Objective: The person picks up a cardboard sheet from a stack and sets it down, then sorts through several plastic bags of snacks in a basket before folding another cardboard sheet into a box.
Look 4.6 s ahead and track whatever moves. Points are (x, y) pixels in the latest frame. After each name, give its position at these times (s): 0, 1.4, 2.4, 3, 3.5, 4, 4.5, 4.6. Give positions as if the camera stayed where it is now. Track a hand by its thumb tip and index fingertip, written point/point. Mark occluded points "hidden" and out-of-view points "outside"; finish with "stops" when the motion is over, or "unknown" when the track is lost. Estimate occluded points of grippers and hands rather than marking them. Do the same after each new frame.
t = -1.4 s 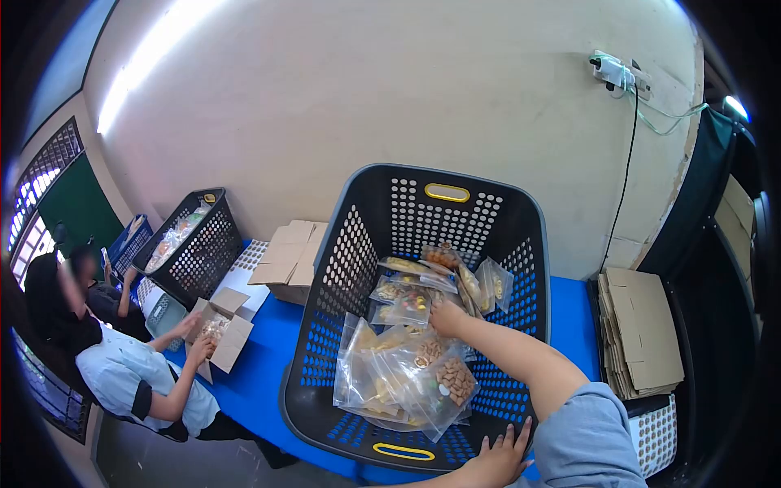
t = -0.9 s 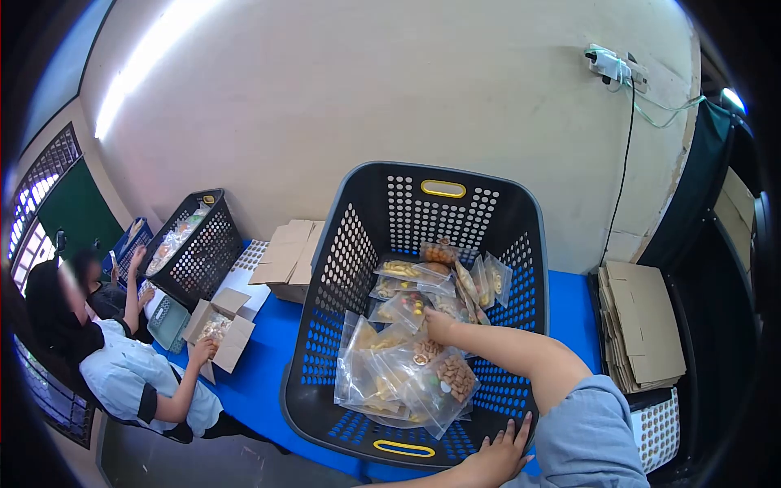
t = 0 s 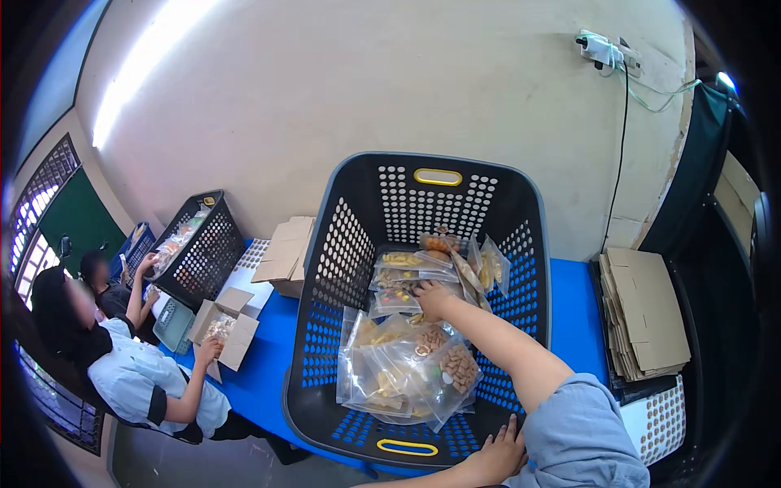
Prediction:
clear bag of yellow snack sticks: hidden (405, 384) (405, 384) (405, 384) (405, 384) (401, 384) (403, 345) (419, 342)
clear bag of pale snack pieces: hidden hidden (434, 281) (431, 258) (443, 270) (466, 284) hidden hidden
left hand: (518, 457)/(524, 422) (546, 442)/(536, 402) (548, 436)/(539, 402) (542, 432)/(535, 400) (542, 432)/(534, 400) (541, 437)/(534, 405) (531, 451)/(524, 410) (507, 426)/(502, 406)
right hand: (431, 318)/(419, 302) (443, 320)/(438, 317) (431, 301)/(433, 298) (458, 249)/(458, 245) (431, 293)/(426, 277) (428, 399)/(392, 354) (419, 351)/(408, 318) (431, 346)/(420, 315)

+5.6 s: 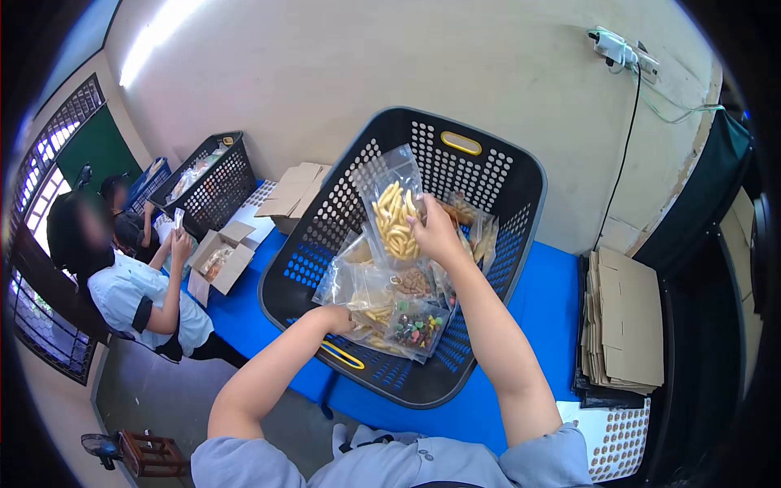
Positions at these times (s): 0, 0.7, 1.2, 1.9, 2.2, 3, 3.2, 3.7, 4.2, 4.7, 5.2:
black perforated basket with yellow handles: (409, 254) (396, 269) stops
clear bag of yellow snack sticks: (393, 213) (374, 270) (386, 346) (370, 320) (364, 314) (364, 314) (364, 314) (364, 314) (364, 314) hidden hidden
left hand: (357, 328)/(348, 323) (355, 364)/(339, 338) (349, 350)/(348, 314) (368, 381)/(364, 358) (364, 385)/(366, 360) (357, 393)/(350, 379) (361, 394)/(353, 379) (361, 393)/(353, 380) (363, 389)/(359, 380) (362, 388)/(361, 375) (361, 376)/(362, 363)
right hand: (410, 218)/(416, 200) (401, 257)/(400, 220) (387, 297)/(371, 277) (392, 329)/(403, 315) (401, 333)/(414, 322) (376, 364)/(377, 361) (353, 355)/(348, 345) (412, 200)/(423, 198) (325, 337)/(308, 301) (324, 291)/(320, 286) (345, 290)/(340, 288)

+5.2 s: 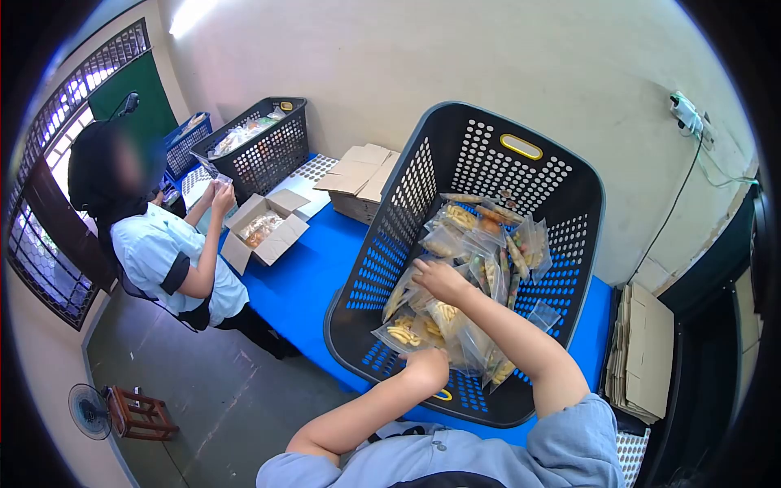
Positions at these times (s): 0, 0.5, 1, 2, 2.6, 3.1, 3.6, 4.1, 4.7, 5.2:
clear bag of yellow snack sticks: (423, 288) (445, 234) (465, 241) (472, 223) (487, 258) (415, 282) (435, 282) (419, 279) (403, 273) (437, 300)
clear bag of yellow snack sticks: (402, 333) (402, 333) (402, 333) (428, 313) (418, 290) (400, 303) hidden hidden hidden hidden
clear bag of brown snacks: hidden hidden hidden hidden hidden (493, 315) (498, 357) (471, 321) (452, 309) (469, 333)
clear bag of yellow snack sticks: hidden hidden hidden hidden hidden hidden hidden (490, 332) (495, 316) (490, 321)
left hand: (436, 372)/(435, 359) (438, 368)/(435, 361) (439, 369)/(436, 362) (431, 318)/(411, 301) (397, 289)/(415, 287) (392, 294)/(380, 278) (438, 326)/(434, 305) (415, 298)/(419, 285) (394, 297)/(399, 284) (413, 282)/(446, 278)
right hand: (425, 283)/(419, 280) (471, 210)/(476, 210) (493, 222)/(493, 227) (506, 200)/(499, 205) (526, 229)/(517, 238) (480, 312)/(484, 282) (453, 288)/(457, 307) (499, 250)/(487, 265) (501, 286)/(503, 291) (546, 245)/(544, 258)

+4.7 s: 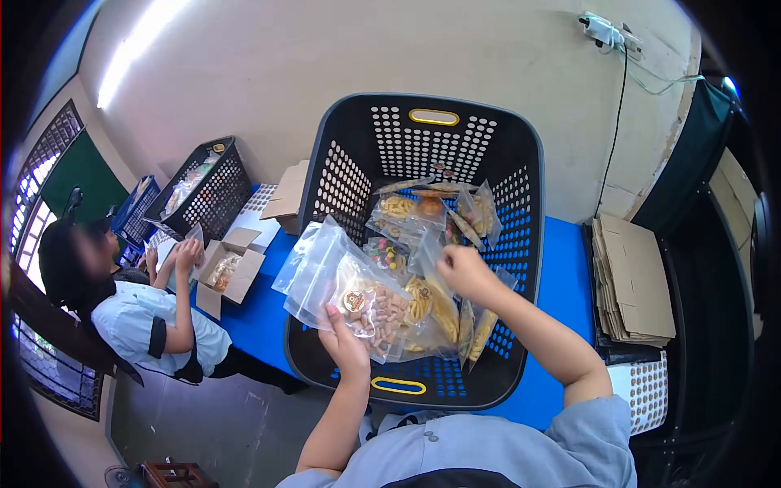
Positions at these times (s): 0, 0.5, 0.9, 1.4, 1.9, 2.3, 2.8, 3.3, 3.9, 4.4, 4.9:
clear bag of yellow snack sticks: (330, 281) (367, 297) (396, 263) (426, 229) (412, 164) (383, 152) (357, 177) (362, 184) (389, 185) (385, 198) (397, 189)
clear bag of brown snacks: (366, 305) (376, 329) (426, 304) (439, 246) (417, 180) (401, 170) (432, 165) (406, 160) stops
clear bag of yellow snack sticks: (433, 296) (414, 306) (439, 292) (455, 249) hidden hidden hidden hidden hidden hidden hidden
left hand: (329, 305)/(336, 291) (339, 286)/(374, 273) (377, 254)/(397, 245) (407, 199)/(424, 202) (384, 144)/(397, 154) (370, 153)/(374, 162) (338, 150)/(314, 135) (341, 154)/(310, 127) (369, 158)/(369, 139) (375, 172)/(351, 141) (354, 153)/(362, 154)
right hand: (440, 263)/(446, 267) (463, 211)/(466, 224) (415, 209)/(424, 207) (453, 168)/(454, 179) (499, 132)/(477, 137) (414, 168)/(421, 160) (465, 149)/(472, 142) (429, 274)/(430, 272) (404, 152)/(410, 148) (410, 161)/(410, 154) (424, 150)/(421, 148)

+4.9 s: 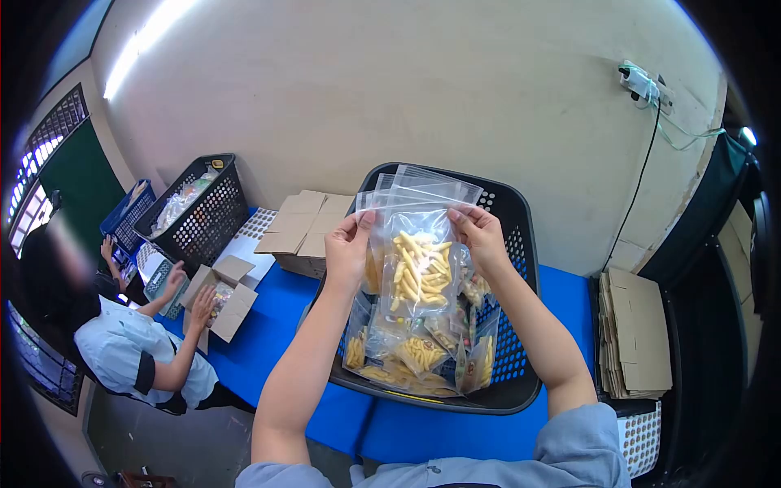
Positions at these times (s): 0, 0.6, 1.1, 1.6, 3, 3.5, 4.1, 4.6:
clear bag of yellow snack sticks: (417, 259) (419, 267) (418, 270) (389, 247) (363, 232) (379, 254) (387, 284) (396, 274)
labelled bag of yellow snack sticks: (419, 354) (419, 354) (419, 354) (419, 354) (478, 185) (405, 229) (388, 288) (395, 276)
left hand: (372, 213)/(380, 213) (380, 222)/(377, 213) (373, 215)/(373, 210) (363, 214)/(360, 204) (322, 219)/(309, 198) (343, 215)/(349, 200) (389, 237)/(355, 183) (356, 223)/(351, 192)
right hand: (452, 213)/(448, 210) (442, 225)/(440, 214) (446, 223)/(443, 221) (429, 255)/(420, 244) (512, 192)/(511, 192) (435, 237)/(440, 223) (420, 240)/(414, 214) (410, 248)/(404, 237)

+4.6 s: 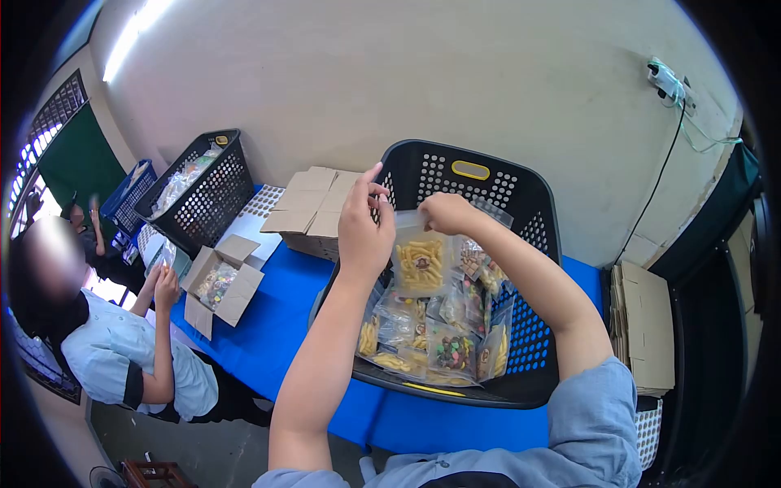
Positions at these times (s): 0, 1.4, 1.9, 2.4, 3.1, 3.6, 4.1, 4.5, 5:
clear bag of yellow snack sticks: (421, 259) (424, 235) stops
labelled bag of yellow snack sticks: (421, 261) (426, 235) stops
clear bag of colourful candies: (454, 350) (467, 281) (463, 275) stops
clear bag of yellow snack sticks: hidden (426, 332) (421, 336) (437, 334) (397, 245) (403, 256) (436, 273) (445, 259) (424, 247)
clear bag of yellow snack sticks: hidden (397, 362) (397, 362) (397, 362) (397, 362) (429, 342) (459, 294) (428, 260) (404, 254)
left hand: (383, 203)/(378, 168) (401, 220)/(408, 209) (424, 234)/(430, 228) (413, 237)/(416, 226) (393, 224)/(387, 221) (381, 225)/(390, 219) (420, 251)/(424, 250) (434, 237)/(422, 235) (384, 230)/(376, 188)
right hand: (432, 231)/(425, 218) (478, 267)/(474, 254) (425, 350)/(424, 328) (429, 345)/(425, 324) (445, 359)/(433, 336) (449, 318)/(454, 316) (455, 253)/(466, 265) (446, 222)/(433, 234) (417, 382)/(412, 350)

